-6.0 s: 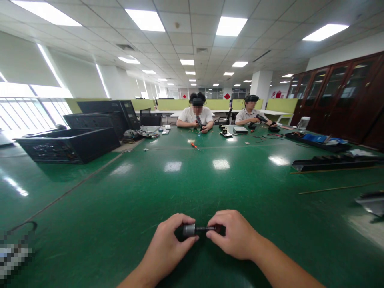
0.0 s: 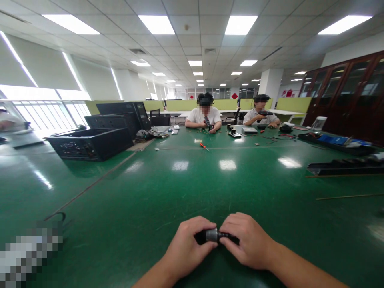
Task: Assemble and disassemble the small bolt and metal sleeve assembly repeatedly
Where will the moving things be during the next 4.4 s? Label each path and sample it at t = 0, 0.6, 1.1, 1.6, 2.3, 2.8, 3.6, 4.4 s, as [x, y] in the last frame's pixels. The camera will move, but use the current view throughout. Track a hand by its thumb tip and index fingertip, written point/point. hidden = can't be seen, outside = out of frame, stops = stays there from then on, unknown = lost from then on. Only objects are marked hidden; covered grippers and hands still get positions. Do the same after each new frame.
metal sleeve and black bolt assembly: [215, 235] [215, 235] [215, 235] [214, 235] [213, 234] [212, 233] [211, 232] [208, 228]
left hand: [214, 245]/[219, 231] [213, 244]/[218, 230] [213, 245]/[218, 231] [212, 245]/[217, 231] [211, 244]/[216, 229] [209, 242]/[215, 228] [208, 242]/[214, 228] [205, 235]/[209, 224]
right hand: [223, 243]/[221, 240] [224, 242]/[221, 240] [224, 242]/[222, 240] [224, 244]/[222, 240] [225, 240]/[224, 238] [226, 239]/[224, 237] [226, 239]/[225, 236] [227, 235]/[226, 233]

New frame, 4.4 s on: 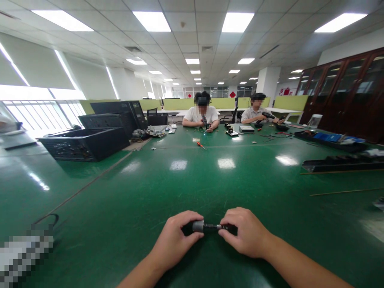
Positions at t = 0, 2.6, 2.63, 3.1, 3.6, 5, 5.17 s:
metal sleeve and black bolt assembly: [203, 226] hidden hidden hidden hidden [217, 224] [217, 224]

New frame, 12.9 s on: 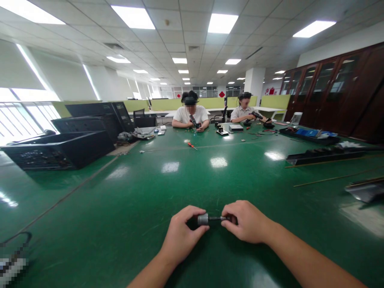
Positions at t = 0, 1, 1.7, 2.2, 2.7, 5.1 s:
right hand: [224, 223]/[225, 223] [226, 223]/[227, 222] [226, 223]/[227, 221] [226, 224]/[227, 222] [225, 224]/[226, 222] [211, 285]/[200, 262]

